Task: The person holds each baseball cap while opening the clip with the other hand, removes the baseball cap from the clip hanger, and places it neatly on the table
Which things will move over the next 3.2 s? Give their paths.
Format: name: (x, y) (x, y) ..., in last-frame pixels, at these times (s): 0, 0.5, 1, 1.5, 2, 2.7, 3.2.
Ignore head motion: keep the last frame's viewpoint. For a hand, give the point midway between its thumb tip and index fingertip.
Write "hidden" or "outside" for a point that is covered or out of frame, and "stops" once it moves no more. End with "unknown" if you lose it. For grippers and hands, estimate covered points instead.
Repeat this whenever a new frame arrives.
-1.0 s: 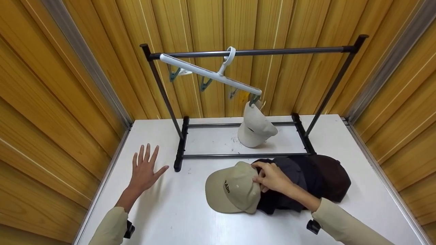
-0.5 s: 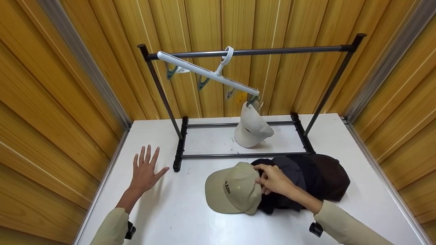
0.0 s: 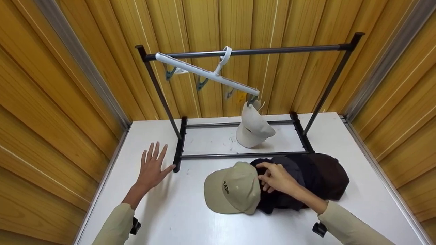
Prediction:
right hand: (261, 174) (269, 164) (270, 144) (267, 124) (257, 116) stops

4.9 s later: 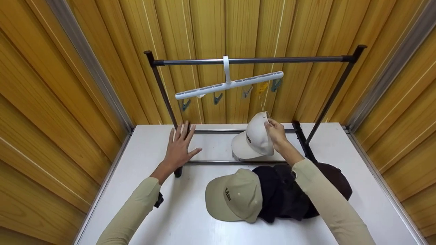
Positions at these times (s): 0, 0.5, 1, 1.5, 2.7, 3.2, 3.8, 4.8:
white baseball cap: (255, 138) (251, 138) (247, 137) (242, 137) (210, 184) (205, 188) (204, 190) (211, 195)

